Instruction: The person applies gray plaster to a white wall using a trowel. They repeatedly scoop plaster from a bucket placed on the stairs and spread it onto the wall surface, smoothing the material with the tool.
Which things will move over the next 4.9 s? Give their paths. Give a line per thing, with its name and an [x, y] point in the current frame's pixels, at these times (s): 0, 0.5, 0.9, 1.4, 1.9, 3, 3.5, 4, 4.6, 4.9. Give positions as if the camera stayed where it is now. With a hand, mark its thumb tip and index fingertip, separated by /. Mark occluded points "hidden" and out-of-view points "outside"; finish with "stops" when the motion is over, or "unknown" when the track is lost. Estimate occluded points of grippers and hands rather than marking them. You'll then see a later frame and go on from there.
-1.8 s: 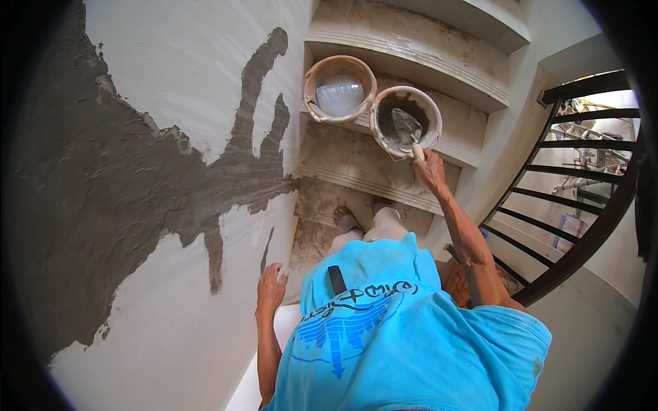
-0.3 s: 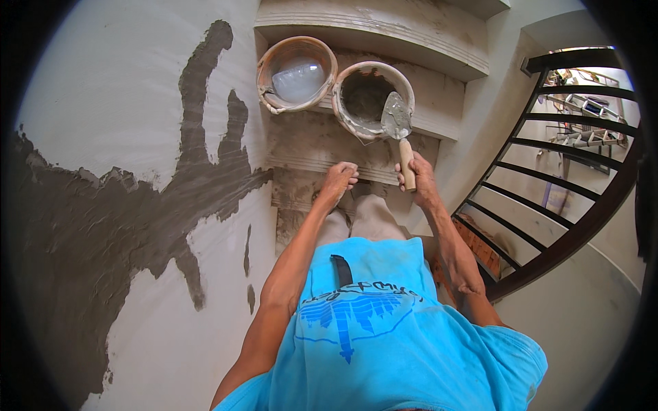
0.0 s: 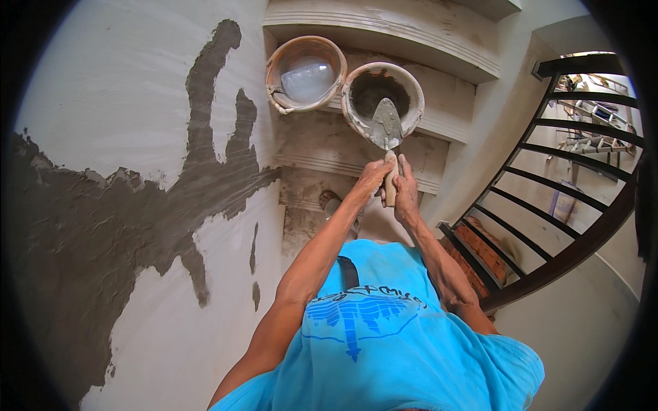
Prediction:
metal trowel with wooden handle: [389, 146] [364, 142] [351, 151] [356, 147] [361, 146] [405, 137] [421, 119] [399, 105] [400, 121] [400, 109]
bucket of gray plaster: [382, 101] [382, 101] [382, 101] [382, 101] [382, 101] [382, 101] [387, 100] [393, 104] [398, 104] [401, 103]
left hand: [392, 162]/[393, 172] [369, 158]/[368, 160] [364, 175]/[356, 172] [364, 162]/[363, 167] [369, 163]/[363, 166] [367, 146]/[362, 148] [368, 130]/[365, 128] [362, 128]/[360, 127] [364, 123]/[363, 121] [366, 121]/[365, 119]
right hand: [395, 177]/[400, 156] [396, 192]/[391, 180] [400, 196]/[397, 185] [389, 189]/[382, 180] [403, 171]/[390, 149] [403, 175]/[400, 166] [434, 155]/[435, 130] [407, 130]/[409, 118] [419, 138]/[414, 126] [414, 132]/[410, 118]

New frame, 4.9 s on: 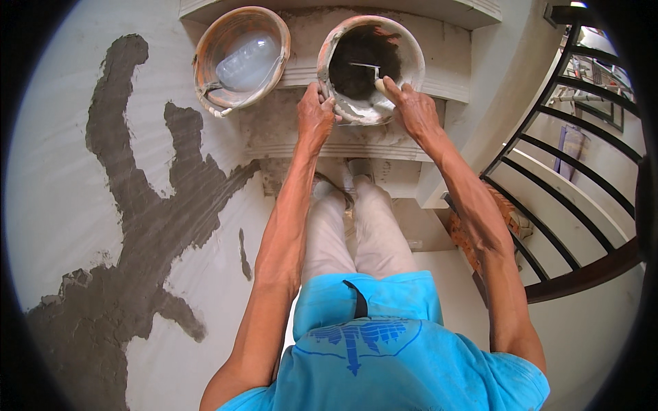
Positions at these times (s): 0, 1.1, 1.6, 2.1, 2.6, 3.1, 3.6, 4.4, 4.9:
metal trowel with wooden handle: [375, 74] [389, 82] [389, 91] [387, 82] [388, 84] [391, 78] [385, 80] [397, 82] [393, 90]
right hand: [399, 101]/[390, 84] [413, 106]/[403, 89] [414, 116]/[402, 97] [409, 94]/[405, 89] [409, 96]/[407, 92] [411, 80]/[411, 78] [412, 93]/[400, 80] [426, 91]/[419, 78] [425, 91]/[417, 82]

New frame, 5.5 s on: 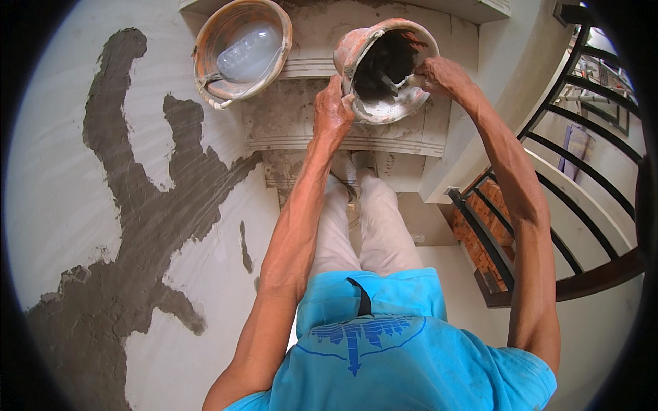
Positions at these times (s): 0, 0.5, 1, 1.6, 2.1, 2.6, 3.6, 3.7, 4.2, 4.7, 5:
metal trowel with wooden handle: [395, 84] [392, 88] [394, 99] [408, 109] [405, 101] [399, 90] [380, 98] [381, 102] [404, 111] hidden hidden
bucket of gray plaster: [387, 70] [388, 69] [386, 67] [354, 54] stops
left hand: [350, 98]/[343, 90] [346, 94]/[345, 88] [338, 94]/[338, 86] [312, 90]/[315, 88] [318, 135]/[317, 128] [193, 239]/[181, 225] outside outside unknown
right hand: [424, 83]/[423, 76] [415, 98]/[411, 96] [423, 120]/[403, 112] [419, 134]/[404, 132] [417, 128]/[399, 122] [416, 119]/[399, 113] [400, 134]/[381, 125] [399, 139]/[379, 131] [422, 159]/[394, 137] [382, 374]/[214, 112] unknown

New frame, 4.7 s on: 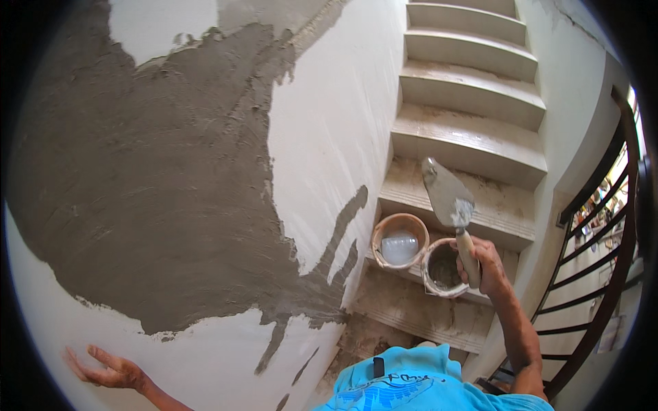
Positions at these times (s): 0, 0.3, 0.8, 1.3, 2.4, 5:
metal trowel with wooden handle: [459, 219] [397, 97] [349, 61] [320, 61] [317, 90] [458, 271]
left hand: [85, 347]/[68, 345] [87, 348]/[69, 345] [90, 348]/[73, 346] [91, 348]/[74, 346] [90, 347]/[73, 345] [77, 340]/[54, 345]
right hand: [474, 248]/[453, 245] [425, 133]/[410, 136] [370, 88]/[366, 89] [339, 90]/[343, 81] [350, 129]/[347, 93] [462, 278]/[459, 282]

